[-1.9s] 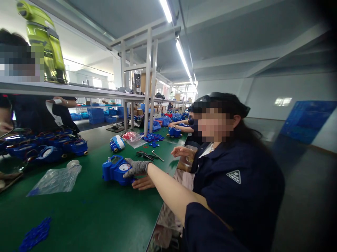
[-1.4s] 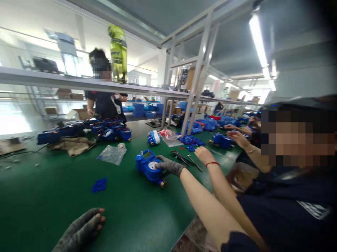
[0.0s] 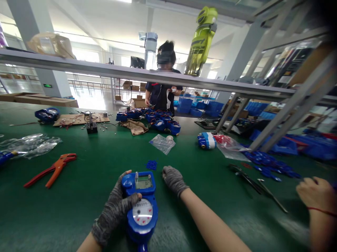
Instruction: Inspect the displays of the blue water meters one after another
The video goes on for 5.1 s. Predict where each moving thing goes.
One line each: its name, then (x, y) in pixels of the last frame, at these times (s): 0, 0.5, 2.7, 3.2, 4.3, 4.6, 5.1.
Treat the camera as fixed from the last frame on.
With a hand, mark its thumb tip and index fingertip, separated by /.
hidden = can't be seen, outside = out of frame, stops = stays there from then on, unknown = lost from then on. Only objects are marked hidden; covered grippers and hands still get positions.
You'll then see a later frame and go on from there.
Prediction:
blue water meter: (141, 204) (140, 207) hidden hidden hidden (137, 206) (139, 195)
left hand: (139, 191)/(129, 173) (132, 186)/(126, 175) unknown
right hand: (165, 174)/(164, 174) (163, 176)/(162, 177) (165, 186)/(165, 179) (163, 191)/(162, 187) (166, 187)/(164, 186) (134, 204)/(133, 202) (126, 205)/(125, 199)

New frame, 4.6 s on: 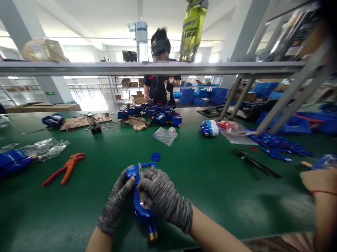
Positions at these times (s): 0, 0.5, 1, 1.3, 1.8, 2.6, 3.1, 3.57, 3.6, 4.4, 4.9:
blue water meter: (142, 193) (143, 183) (143, 178) (146, 188) (145, 189) (143, 189) (143, 190) (143, 190) (142, 190) (145, 188) (142, 186)
left hand: (135, 176)/(132, 167) (134, 177)/(132, 168) (139, 176)/(135, 171) (143, 181)/(132, 170) (141, 181)/(131, 170) (138, 187)/(129, 173) (138, 187)/(129, 173) (139, 187)/(129, 172) (139, 187)/(129, 173) (138, 186)/(130, 175) (143, 204)/(136, 183)
right hand: (140, 191)/(139, 190) (133, 193)/(131, 187) (136, 198)/(134, 190) (166, 150)/(165, 149) (161, 150)/(161, 151) (172, 164)/(171, 164) (160, 174)/(159, 175) (161, 174)/(159, 173) (160, 174)/(158, 172) (151, 155)/(150, 154) (163, 165)/(164, 165)

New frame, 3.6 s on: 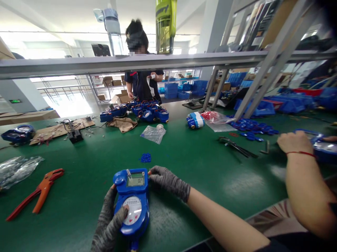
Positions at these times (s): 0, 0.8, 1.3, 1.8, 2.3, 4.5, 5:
blue water meter: (132, 202) (134, 199) (130, 198) (135, 200) (135, 206) (89, 203) (63, 207)
blue water meter: (323, 148) (323, 148) (323, 148) (323, 148) (323, 148) (323, 148) (175, 148)
left hand: (126, 200)/(116, 184) (125, 200)/(118, 186) (133, 219)/(123, 196) (121, 202)/(120, 187) (117, 192)/(120, 183) (94, 221)/(83, 204) unknown
right hand: (150, 178)/(149, 176) (140, 158)/(140, 157) (154, 166)/(155, 166) (162, 174)/(161, 174) (161, 184)/(158, 183) (184, 160)/(176, 154) (177, 141)/(175, 138)

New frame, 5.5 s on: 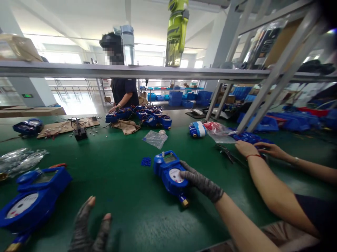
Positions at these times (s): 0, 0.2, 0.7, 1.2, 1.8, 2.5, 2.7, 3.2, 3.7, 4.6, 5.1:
blue water meter: (172, 174) (142, 203) (134, 206) (135, 206) (134, 206) (134, 205) (135, 203) (135, 207) (133, 208) (128, 209) (135, 203)
right hand: (180, 173)/(174, 161) (163, 196)/(156, 179) (152, 165)/(150, 164) (159, 173)/(159, 174) (154, 200)/(152, 201) (154, 217)/(151, 207) (155, 214)/(151, 207) (152, 167)/(152, 168) (151, 163)/(151, 164) (123, 210)/(125, 208) (124, 225)/(128, 217)

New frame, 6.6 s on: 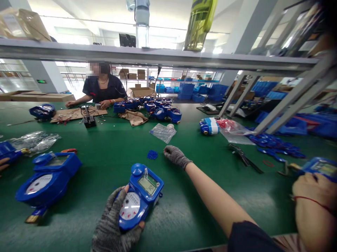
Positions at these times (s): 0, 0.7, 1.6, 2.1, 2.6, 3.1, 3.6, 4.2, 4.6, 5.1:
blue water meter: (138, 197) (140, 198) (139, 197) (138, 197) (141, 198) (138, 197) (127, 195) (128, 196) (131, 193) (129, 197)
left hand: (137, 215)/(126, 189) (137, 215)/(126, 190) (137, 214)/(126, 189) (138, 216)/(126, 190) (139, 217)/(128, 191) (138, 216)/(127, 190) (108, 198)/(109, 185) (110, 189)/(115, 177) (116, 181)/(119, 171) (121, 173)/(122, 165)
right hand: (166, 152)/(164, 151) (161, 142)/(163, 139) (166, 160)/(166, 161) (166, 194)/(163, 195) (166, 202)/(162, 195) (160, 190)/(156, 185) (163, 170)/(161, 163) (161, 152)/(160, 152) (164, 159)/(163, 158) (161, 176)/(159, 176)

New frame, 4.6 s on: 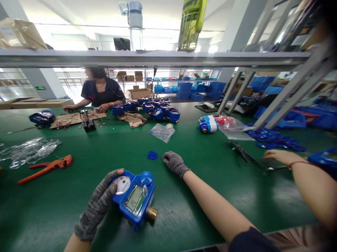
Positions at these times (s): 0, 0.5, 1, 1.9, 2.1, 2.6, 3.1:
blue water meter: (132, 195) (130, 199) (129, 200) (129, 200) (130, 200) (126, 207) (73, 172)
left hand: (116, 183)/(119, 174) (121, 175)/(122, 167) (121, 175)/(123, 168) (120, 177)/(122, 169) (119, 178)/(122, 172) (113, 230)/(108, 196) (79, 182)/(57, 177)
right hand: (164, 159)/(164, 159) (161, 176)/(160, 176) (156, 203)/(153, 204) (148, 205)/(145, 193) (149, 201)/(145, 191) (142, 185)/(139, 179) (169, 186)/(169, 177)

